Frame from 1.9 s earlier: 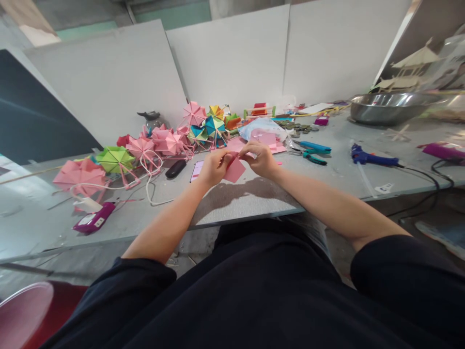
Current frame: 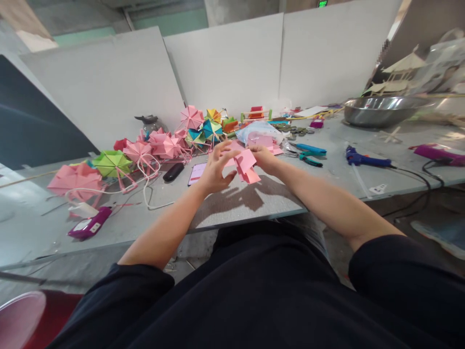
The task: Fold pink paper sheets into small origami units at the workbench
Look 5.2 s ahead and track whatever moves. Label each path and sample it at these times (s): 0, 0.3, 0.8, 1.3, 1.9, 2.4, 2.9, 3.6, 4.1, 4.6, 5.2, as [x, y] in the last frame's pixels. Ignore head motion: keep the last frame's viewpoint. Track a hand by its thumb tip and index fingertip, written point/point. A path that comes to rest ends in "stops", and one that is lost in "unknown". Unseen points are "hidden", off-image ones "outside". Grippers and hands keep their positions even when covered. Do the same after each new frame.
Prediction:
small folded pink paper unit: [246, 165] [243, 160] [235, 151] [234, 152] [231, 156] [233, 162] [234, 158] [232, 153] [232, 153] [232, 153] [237, 151]
left hand: [236, 170]/[241, 156] [234, 164]/[235, 163] [233, 161]/[230, 159] [232, 161]/[232, 162] [230, 163]/[229, 162] [230, 159]/[230, 164] [231, 164]/[232, 161] [195, 145]/[198, 153] unknown
right hand: [236, 154]/[246, 159] [238, 145]/[239, 158] [237, 154]/[243, 141] [239, 156]/[241, 141] [238, 157]/[240, 151] [237, 156]/[239, 155] [237, 160]/[239, 152] [239, 152]/[249, 155] [239, 150]/[250, 154] [239, 152]/[249, 155] [243, 146]/[250, 148]

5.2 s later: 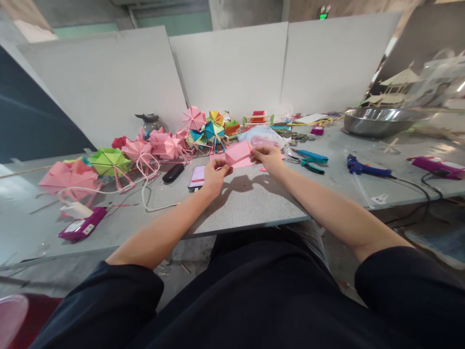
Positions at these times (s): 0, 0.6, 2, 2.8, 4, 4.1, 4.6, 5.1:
left hand: [230, 162]/[225, 164] [230, 164]/[225, 168] [223, 161]/[219, 172] [221, 168]/[223, 170] [224, 166]/[225, 170] [223, 165]/[224, 168] [227, 168]/[228, 173] [230, 170]/[232, 173]
right hand: [246, 150]/[253, 153] [249, 160]/[253, 159] [249, 167]/[252, 171] [252, 165]/[253, 169] [248, 165]/[250, 169] [248, 166]/[250, 170] [250, 169]/[252, 173] [247, 169]/[244, 172]

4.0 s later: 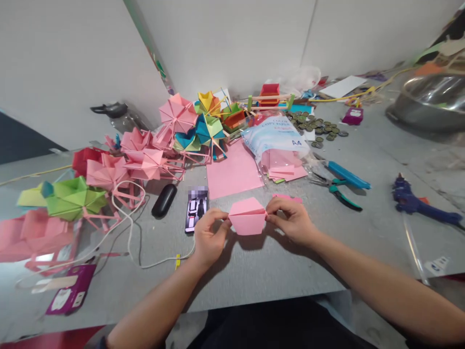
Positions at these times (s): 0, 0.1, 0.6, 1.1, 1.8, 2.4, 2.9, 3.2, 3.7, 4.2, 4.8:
small folded pink paper unit: [248, 216] [248, 218] [250, 220] [249, 224] [249, 237] [255, 227] [260, 231] [272, 230] [322, 217] [320, 210] [326, 208]
teal-handled pliers: [335, 186] [335, 186] [335, 186] [335, 186] [335, 186] [335, 186] [335, 186] [335, 186] [333, 185] [320, 192] [317, 197]
left hand: [231, 218]/[233, 221] [229, 218]/[232, 220] [236, 221]/[237, 226] [241, 224]/[242, 223] [240, 222]/[243, 225] [250, 225]/[240, 236] [251, 226]/[241, 234] [259, 229]/[249, 236] [309, 218]/[309, 213] [334, 236]/[314, 206] [210, 251]/[201, 234]
right hand: [264, 214]/[267, 220] [264, 216]/[266, 222] [267, 216]/[269, 224] [264, 225]/[260, 227] [257, 225]/[264, 234] [257, 210]/[258, 212] unknown

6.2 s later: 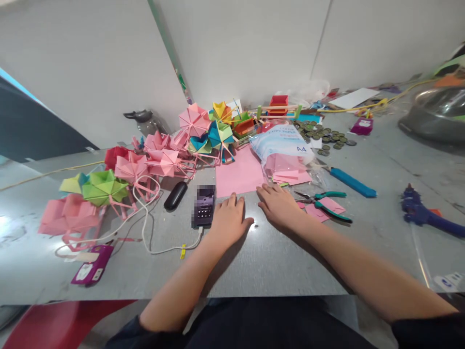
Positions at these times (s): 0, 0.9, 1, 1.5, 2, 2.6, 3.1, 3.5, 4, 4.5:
pink A4 paper sheet: [240, 173] [240, 173] [240, 173] [240, 173] [240, 175] [251, 206] [364, 289] [372, 295] [281, 263] [266, 239]
left hand: [251, 220]/[243, 201] [258, 244]/[253, 222] [263, 229]/[256, 213] [259, 205]/[248, 192] [256, 207]/[251, 193] [220, 260]/[218, 261] [278, 293]/[274, 252] [258, 249]/[240, 224] [232, 242]/[226, 231] [224, 256]/[227, 250]
right hand: [261, 202]/[257, 189] [261, 202]/[257, 192] [260, 202]/[256, 190] [261, 202]/[254, 188] [261, 200]/[257, 197] [319, 242]/[308, 252] [338, 293]/[334, 283] [335, 325]/[326, 311] [335, 317]/[313, 297] [308, 228]/[310, 229]

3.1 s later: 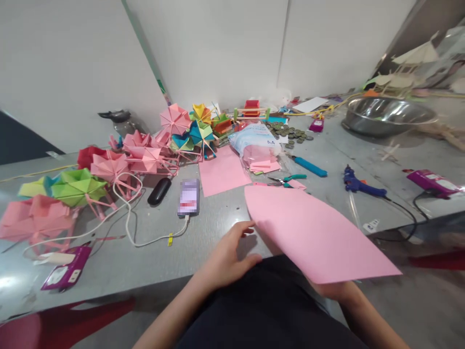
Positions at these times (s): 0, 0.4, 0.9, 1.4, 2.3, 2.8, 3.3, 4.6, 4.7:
pink A4 paper sheet: [316, 236] [321, 237] [257, 228] [245, 215] [232, 220] [236, 221] [236, 221] [240, 223] [241, 223]
left hand: [256, 254]/[252, 222] [237, 219]/[223, 206] [216, 221]/[210, 215] [210, 237]/[212, 232] [248, 229]/[245, 204] [248, 234]/[246, 205] [248, 235]/[248, 205] [248, 241]/[255, 216] [248, 241]/[256, 216]
right hand: [302, 247]/[300, 241] [301, 271]/[295, 264] [297, 258]/[284, 254] [279, 203]/[281, 205] [262, 232]/[256, 237] [267, 225]/[260, 214] [266, 226]/[259, 214] [282, 222]/[283, 223] [282, 222]/[283, 223]

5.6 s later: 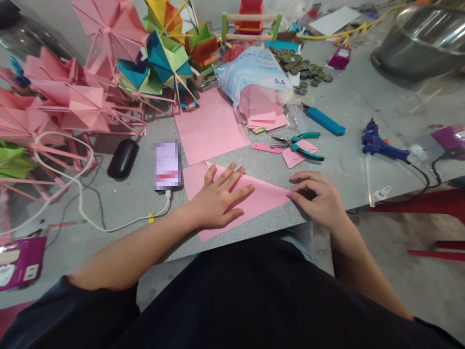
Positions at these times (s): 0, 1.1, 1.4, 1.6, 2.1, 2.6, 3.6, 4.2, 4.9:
left hand: [243, 212]/[254, 188] [242, 210]/[254, 196] [242, 209]/[253, 196] [242, 210]/[254, 196] [242, 209]/[254, 196] [242, 209]/[254, 196] [242, 210]/[254, 195] [242, 210]/[249, 183] [235, 198]/[234, 169]
right hand: [288, 190]/[292, 196] [278, 189]/[283, 189] [284, 189]/[290, 191] [288, 190]/[291, 193] [289, 190]/[290, 193] [289, 190]/[291, 194] [284, 195]/[279, 198] [253, 222]/[247, 218] [223, 214]/[227, 186]

